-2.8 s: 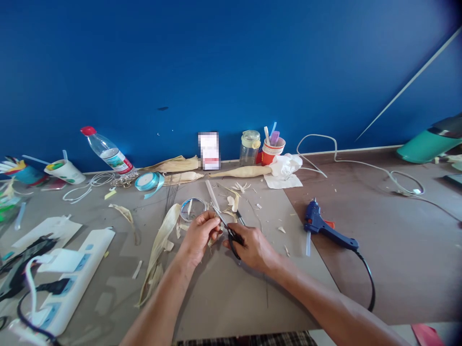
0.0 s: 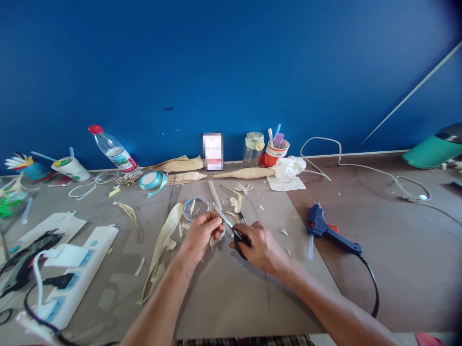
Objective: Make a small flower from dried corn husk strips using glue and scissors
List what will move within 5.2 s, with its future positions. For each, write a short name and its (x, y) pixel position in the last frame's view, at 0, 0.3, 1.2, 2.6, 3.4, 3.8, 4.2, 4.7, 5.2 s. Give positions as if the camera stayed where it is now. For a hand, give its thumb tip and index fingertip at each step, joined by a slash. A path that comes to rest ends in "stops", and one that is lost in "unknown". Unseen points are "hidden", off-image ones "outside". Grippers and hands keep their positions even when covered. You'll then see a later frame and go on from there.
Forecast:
black-handled scissors: (235, 233) (237, 232) (235, 234) (242, 229) (234, 234) (234, 233) (233, 234) (245, 223) (262, 215)
right hand: (235, 241)/(232, 234) (235, 239)/(232, 232) (232, 242)/(230, 236) (237, 235)/(236, 230) (232, 244)/(235, 245) (232, 243)/(236, 245) (231, 243)/(236, 247) (242, 226)/(243, 230) (259, 223)/(263, 201)

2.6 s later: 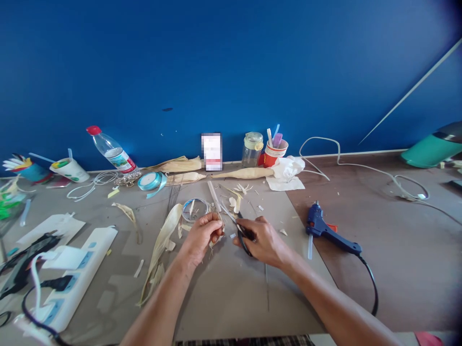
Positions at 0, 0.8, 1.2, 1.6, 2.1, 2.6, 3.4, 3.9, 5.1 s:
black-handled scissors: (240, 230) (233, 235) (232, 234) (232, 235) (244, 223) (261, 215) (262, 211) (268, 207) (268, 207)
small corn husk strip: (221, 227) (221, 227) (221, 227) (220, 226) (220, 225) (219, 222) (217, 221) (233, 221) (237, 225)
left hand: (223, 222)/(220, 227) (224, 223)/(220, 228) (222, 222)/(219, 228) (222, 222)/(219, 228) (222, 221)/(218, 227) (221, 217)/(219, 222) (220, 217)/(218, 217) (233, 225)/(232, 224) (241, 230)/(237, 220)
right hand: (236, 236)/(235, 231) (231, 244)/(234, 245) (232, 243)/(235, 246) (231, 244)/(235, 247) (241, 226)/(243, 230) (258, 223)/(262, 201) (261, 219)/(253, 211) (238, 226)/(235, 221) (238, 224)/(243, 231)

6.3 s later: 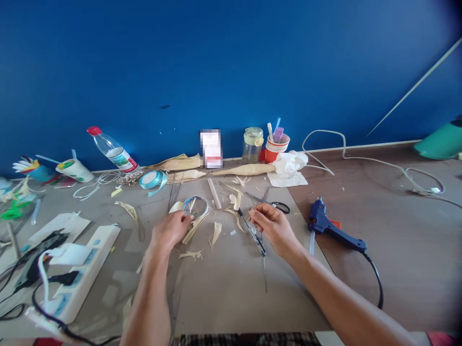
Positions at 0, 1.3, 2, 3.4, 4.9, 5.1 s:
blue hot glue gun: (327, 226) (327, 226) (327, 226) (327, 226) (335, 240) (272, 231)
small corn husk strip: (250, 216) (246, 214) (245, 214) (235, 214) hidden hidden
corn husk flower on a wire stem: (189, 220) (240, 227) (237, 219) (227, 213) (225, 212) (219, 205)
left hand: (191, 215)/(186, 225) (245, 233)/(244, 233) (240, 228)/(239, 221) (228, 220)/(230, 216) (226, 220)/(228, 216) (219, 215)/(222, 212)
right hand: (250, 211)/(254, 220) (253, 212)/(255, 218) (249, 213)/(248, 218) (242, 220)/(233, 214) (327, 261)/(311, 222) (269, 252)/(263, 234)

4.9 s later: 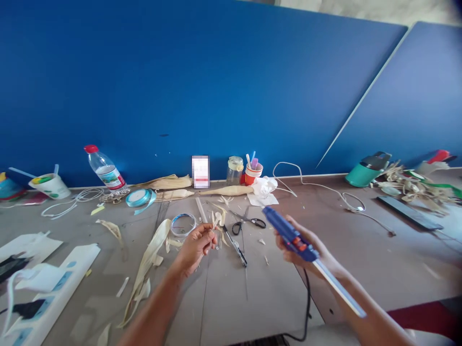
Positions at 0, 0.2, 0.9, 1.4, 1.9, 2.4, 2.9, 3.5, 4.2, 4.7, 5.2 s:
blue hot glue gun: (290, 235) (251, 232) (237, 237) stops
corn husk flower on a wire stem: (214, 224) (209, 218) stops
right hand: (287, 251)/(278, 227) (250, 249)/(245, 238) (232, 251)/(232, 245) (234, 249)/(237, 248) stops

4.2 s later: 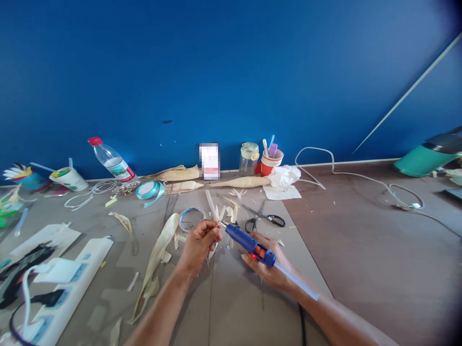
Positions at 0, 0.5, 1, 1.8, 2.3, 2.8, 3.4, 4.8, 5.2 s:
blue hot glue gun: (250, 244) (249, 246) (248, 245) (265, 230) (317, 234) (304, 240) (310, 247) stops
corn husk flower on a wire stem: (219, 218) (219, 218) (218, 219) (214, 216) (212, 215) (214, 215) (212, 217) (223, 236) (226, 233)
left hand: (220, 227)/(220, 229) (219, 227)/(219, 230) (219, 227)/(218, 230) (215, 224)/(215, 227) (214, 225)/(213, 228) (216, 226)/(215, 231) (216, 227)/(215, 232) (227, 237)/(221, 238) (229, 237)/(225, 237)
right hand: (243, 254)/(255, 259) (243, 255)/(254, 258) (243, 256)/(251, 258) (258, 243)/(257, 225) (324, 246)/(319, 228) (304, 239)/(294, 226) (235, 234)/(233, 236) (232, 240)/(226, 238) (237, 227)/(234, 227)

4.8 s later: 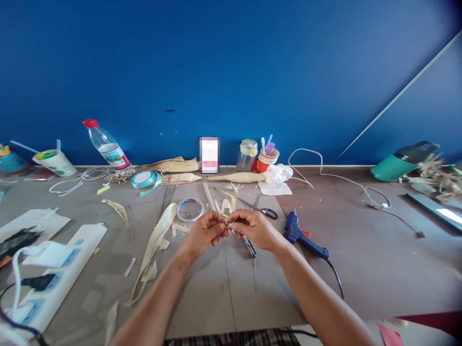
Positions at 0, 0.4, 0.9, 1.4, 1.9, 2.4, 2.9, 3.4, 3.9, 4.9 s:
small corn husk strip: (228, 224) (232, 221) (230, 221) (230, 219) (228, 220) (226, 218) (226, 217) (228, 216) (230, 212) (233, 217)
corn husk flower on a wire stem: (224, 222) (226, 220) (228, 220) (228, 219) (226, 219) (224, 217) (226, 217) (226, 217) (229, 213) (232, 218)
left hand: (228, 223)/(222, 225) (229, 223)/(225, 224) (230, 225)/(227, 226) (230, 224)/(229, 227) (228, 221)/(227, 229) (225, 221)/(222, 227) (227, 224)/(222, 232) (230, 225)/(223, 233) (231, 222)/(226, 220) (232, 228)/(231, 225)
right hand: (232, 226)/(226, 225) (238, 214)/(235, 214) (233, 218)/(231, 219) (234, 217)/(229, 217) (233, 218)/(229, 214) (230, 221)/(227, 224) (227, 221)/(227, 226) (228, 224)/(230, 227) (228, 216)/(231, 222) (233, 208)/(237, 219)

